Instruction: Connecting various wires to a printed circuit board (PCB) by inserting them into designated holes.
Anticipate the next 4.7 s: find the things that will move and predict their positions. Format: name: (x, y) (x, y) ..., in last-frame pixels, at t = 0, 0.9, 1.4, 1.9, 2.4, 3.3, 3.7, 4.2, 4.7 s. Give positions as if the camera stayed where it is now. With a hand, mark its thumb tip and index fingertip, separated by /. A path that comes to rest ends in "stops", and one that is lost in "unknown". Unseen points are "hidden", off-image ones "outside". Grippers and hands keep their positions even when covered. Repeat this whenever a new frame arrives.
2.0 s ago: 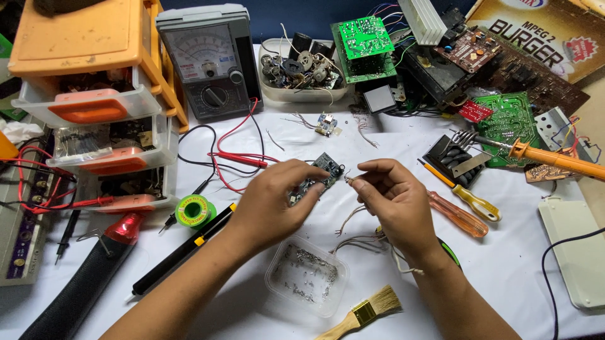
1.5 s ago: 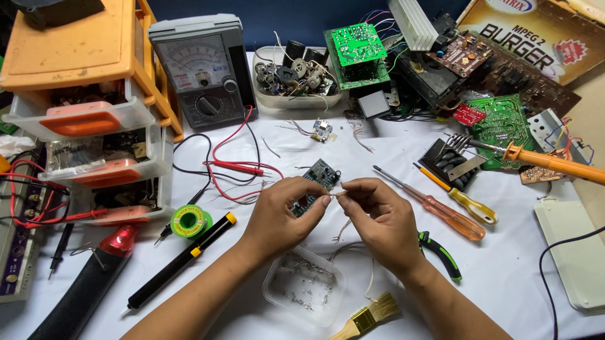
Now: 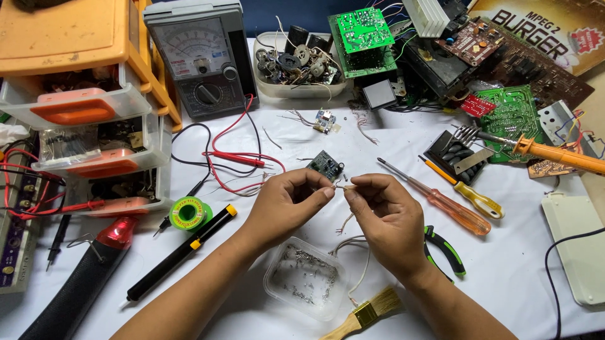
short white cable: (367, 259) (384, 269) (382, 270) (383, 272) (373, 261) (256, 271) (261, 269) stops
left hand: (329, 189)/(332, 187) (322, 185)/(339, 177) (327, 194)/(327, 198) (315, 175)/(324, 170) (341, 194)/(343, 184) (326, 204)/(328, 208) (328, 207)/(329, 210) (331, 210)/(329, 212) (327, 205)/(330, 207)
right hand: (349, 192)/(352, 180) (342, 204)/(347, 179) (338, 210)/(347, 182) (338, 211)/(345, 185) (347, 198)/(358, 187) (340, 202)/(340, 199) (343, 201)/(339, 207) (350, 198)/(340, 212) (341, 204)/(342, 195)

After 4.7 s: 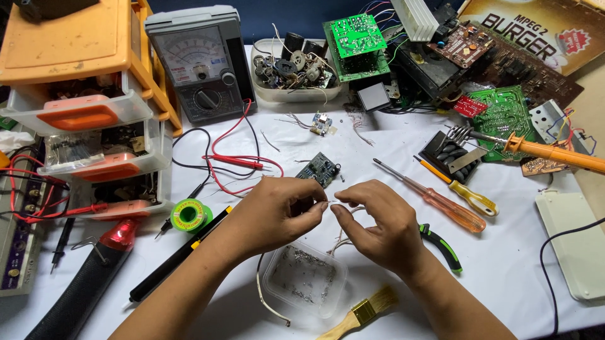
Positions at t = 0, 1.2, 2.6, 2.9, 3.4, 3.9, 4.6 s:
short white cable: (259, 264) (247, 266) (245, 273) (247, 272) (252, 273) (271, 258) (334, 193)
left hand: (322, 204)/(325, 206) (313, 204)/(311, 212) (318, 213)/(313, 220) (317, 209)/(313, 217) (321, 213)/(317, 220) (311, 189)/(314, 195) (321, 173)/(328, 184)
right hand: (336, 202)/(336, 194) (340, 202)/(338, 198) (334, 209)/(333, 208) (335, 210)/(334, 204) (332, 210)/(330, 212) (347, 193)/(345, 187) (340, 210)/(335, 209)

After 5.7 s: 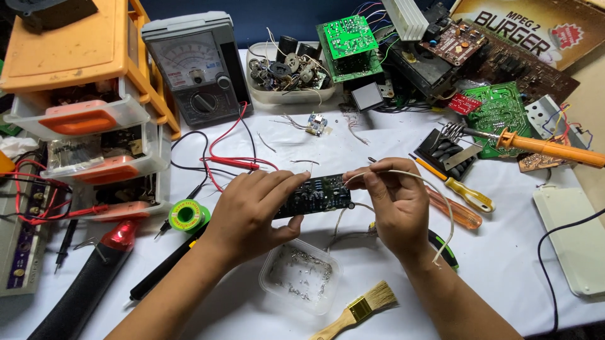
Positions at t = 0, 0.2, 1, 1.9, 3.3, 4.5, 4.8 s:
long dark circuit board: (307, 197) (301, 207) (292, 211) (266, 182) (264, 165) (274, 177) (276, 178)
short white cable: (432, 187) (419, 195) (390, 222) (404, 210) (288, 136) (305, 117) (307, 119)
left hand: (298, 214)/(307, 174) (292, 222)/(297, 190) (288, 225)/(289, 206) (267, 207)/(259, 164) (256, 173)/(266, 141) (270, 185)/(278, 154) (271, 187)/(278, 155)
right hand: (368, 174)/(368, 171) (355, 182)/(357, 178) (338, 195)/(337, 189) (358, 191)/(351, 183) (293, 142)/(289, 138) (273, 154)/(276, 155) (274, 155)/(276, 154)

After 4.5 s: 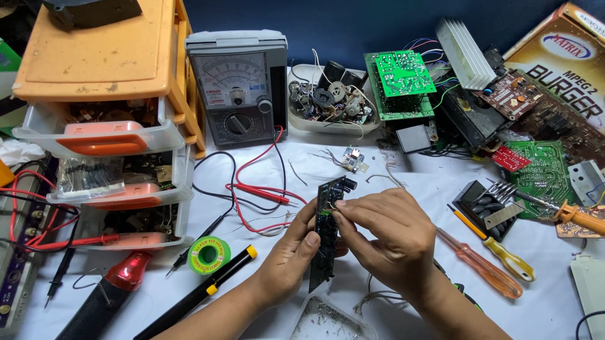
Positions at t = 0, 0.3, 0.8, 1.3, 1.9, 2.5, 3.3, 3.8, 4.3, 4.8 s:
short white cable: (380, 177) (381, 178) (381, 184) (381, 180) (386, 182) (386, 182) (382, 192) (378, 189) (356, 213) (354, 217)
left hand: (316, 238)/(323, 198) (316, 240)/(322, 199) (319, 242)/(326, 201) (318, 242)/(324, 199) (320, 244)/(328, 202) (321, 245)/(328, 203) (322, 248)/(330, 204) (323, 245)/(329, 202) (324, 246)/(332, 204) (323, 245)/(337, 207)

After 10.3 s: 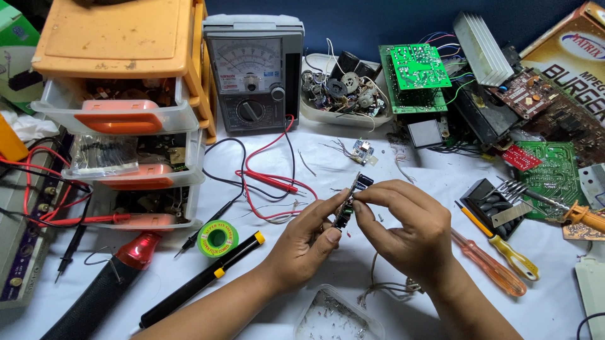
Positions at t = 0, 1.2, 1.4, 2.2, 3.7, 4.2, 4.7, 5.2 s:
long dark circuit board: (341, 218) (340, 216) (338, 218) (337, 219) (338, 221) (335, 237) (340, 257) (340, 257)
short white cable: (369, 204) (372, 205) (373, 203) (377, 205) (379, 191) (391, 190) (343, 212) (371, 191)
left hand: (337, 232)/(346, 192) (337, 232)/(344, 192) (340, 233)/(346, 193) (340, 234)/(348, 191) (329, 211)/(349, 199) (334, 222)/(337, 206) (338, 221)/(348, 203) (333, 223)/(350, 228)
right hand: (358, 201)/(359, 198) (358, 201)/(358, 202) (360, 201)/(361, 202) (363, 204)/(362, 201) (387, 192)/(384, 186) (382, 194)/(378, 181) (347, 221)/(358, 213) (376, 228)/(375, 218)

